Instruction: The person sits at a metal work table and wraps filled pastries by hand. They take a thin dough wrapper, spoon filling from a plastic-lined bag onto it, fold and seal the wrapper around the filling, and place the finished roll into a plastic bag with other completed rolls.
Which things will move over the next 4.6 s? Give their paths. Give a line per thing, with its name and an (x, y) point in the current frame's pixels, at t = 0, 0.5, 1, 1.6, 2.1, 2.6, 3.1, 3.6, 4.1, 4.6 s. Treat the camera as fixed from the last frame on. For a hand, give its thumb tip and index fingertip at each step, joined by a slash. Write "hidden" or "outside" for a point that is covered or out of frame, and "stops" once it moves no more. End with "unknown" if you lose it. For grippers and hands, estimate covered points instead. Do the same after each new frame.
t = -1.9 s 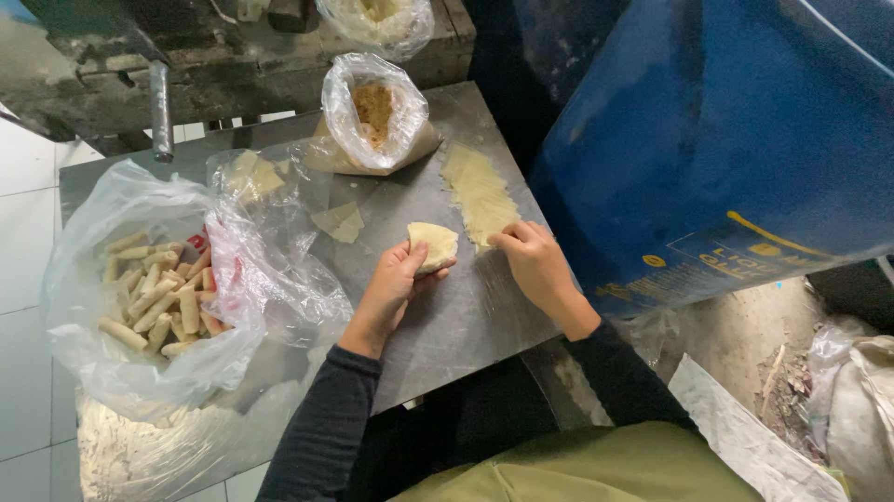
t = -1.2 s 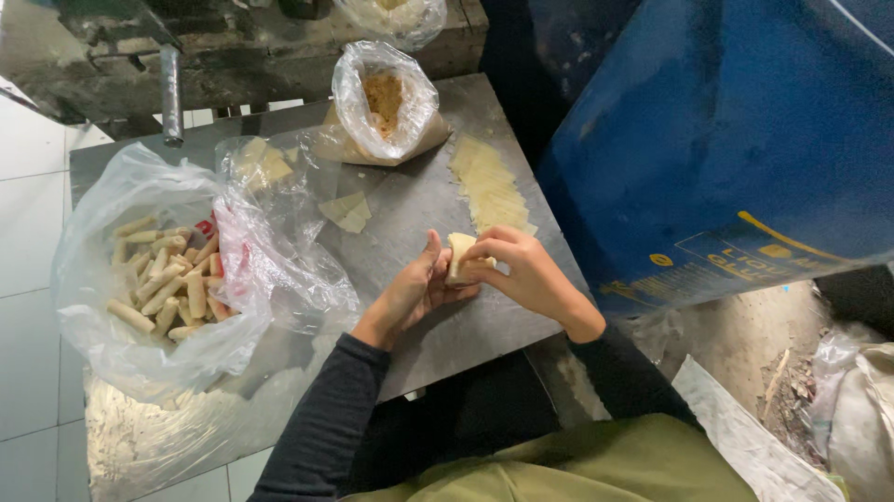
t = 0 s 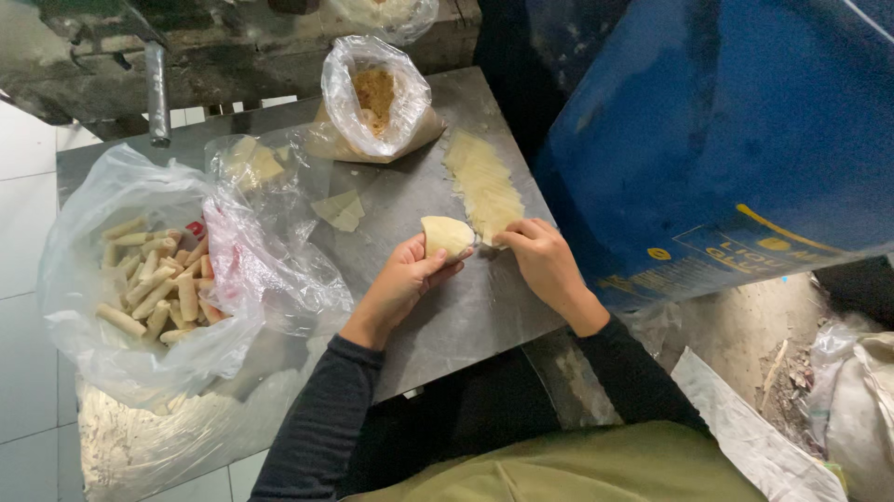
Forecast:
stack of thin dough wrappers: (447, 236) (456, 245) (457, 254) (460, 254) (449, 239) (452, 243) (461, 257) (464, 255) (469, 263) (454, 242)
thin dough wrapper: hidden hidden hidden (463, 253) (515, 205) (506, 240) (507, 229) (507, 229) (507, 229) hidden
thin dough wrapper: hidden hidden hidden hidden hidden hidden hidden (466, 251) (471, 257) (514, 228)
left hand: (445, 249)/(461, 236) (437, 236)/(468, 239) (421, 229)/(480, 252) (470, 266)/(484, 273) (439, 239)/(459, 241) (444, 245)/(462, 245) (432, 235)/(477, 252) (456, 254)/(480, 264) (459, 259)/(486, 266) (447, 245)/(463, 244)
right hand: (513, 244)/(499, 239) (495, 255)/(495, 241) (475, 272)/(468, 262) (478, 271)/(474, 266) (523, 216)/(517, 208) (517, 256)/(504, 249) (476, 278)/(472, 261) (477, 268)/(476, 261) (488, 261)/(478, 265) (533, 234)/(519, 222)

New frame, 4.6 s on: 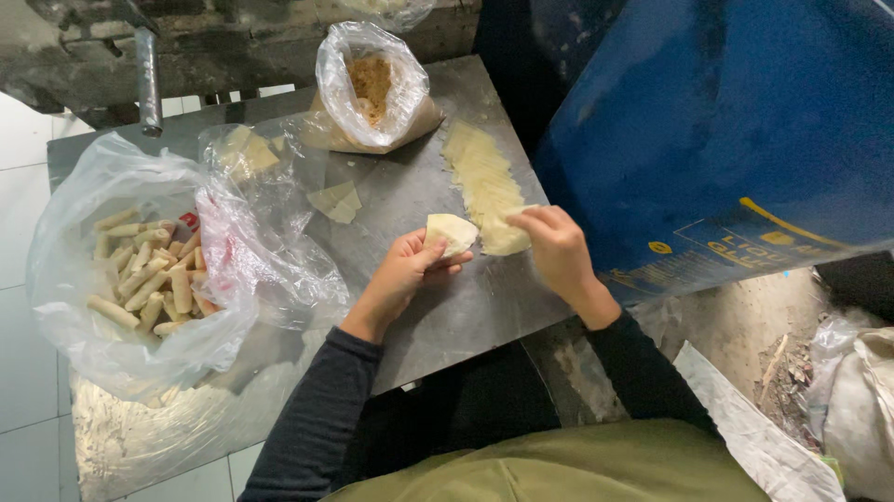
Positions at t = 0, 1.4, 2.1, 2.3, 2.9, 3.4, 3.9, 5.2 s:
stack of thin dough wrappers: (451, 234) (465, 255) (448, 228) (450, 229) (452, 231) (452, 230) (466, 256) (456, 235)
thin dough wrapper: hidden (466, 250) (504, 246) (504, 246) (539, 195) (505, 246) (509, 232) hidden
thin dough wrapper: hidden hidden hidden hidden hidden hidden (469, 254) (507, 255)
left hand: (444, 237)/(461, 236) (455, 250)/(485, 264) (442, 240)/(458, 229) (445, 239)/(460, 229) (446, 241)/(463, 229) (446, 243)/(463, 231) (427, 230)/(482, 250) (432, 224)/(464, 229)
right hand: (531, 226)/(518, 214) (480, 269)/(470, 260) (521, 257)/(506, 248) (520, 264)/(504, 255) (541, 205)/(537, 199) (515, 258)/(503, 252) (479, 280)/(477, 259) (515, 269)/(506, 261)

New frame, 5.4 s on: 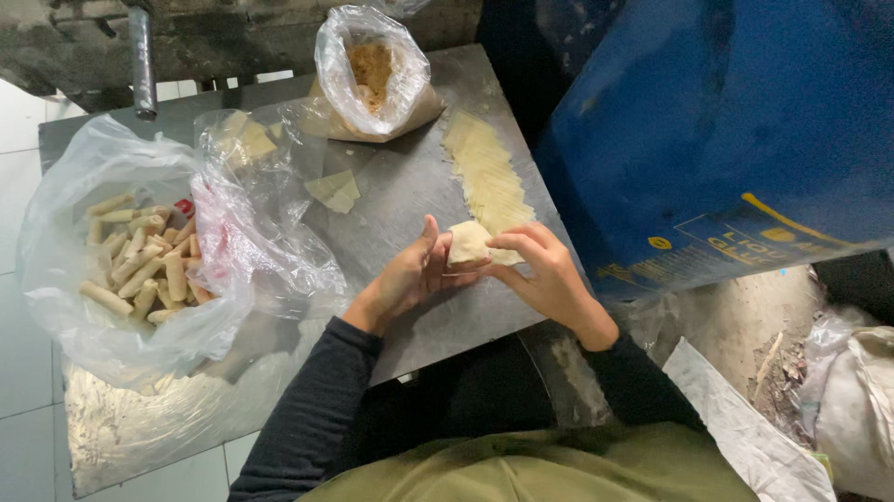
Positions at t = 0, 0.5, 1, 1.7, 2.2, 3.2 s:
stack of thin dough wrappers: (468, 243) (469, 239) (472, 245) (459, 231) (483, 232) (396, 211)
thin dough wrapper: hidden (470, 233) (507, 227) (510, 250) (501, 248) (501, 248)
left hand: (427, 216)/(484, 236) (469, 253)/(488, 248) (470, 255)/(478, 245) (459, 242)/(465, 224) (466, 244)/(468, 239) (353, 203)/(351, 183)
right hand: (489, 270)/(491, 247) (485, 247)/(482, 241) (521, 224)/(513, 222) (509, 267)/(513, 242) (482, 244)/(482, 209) outside

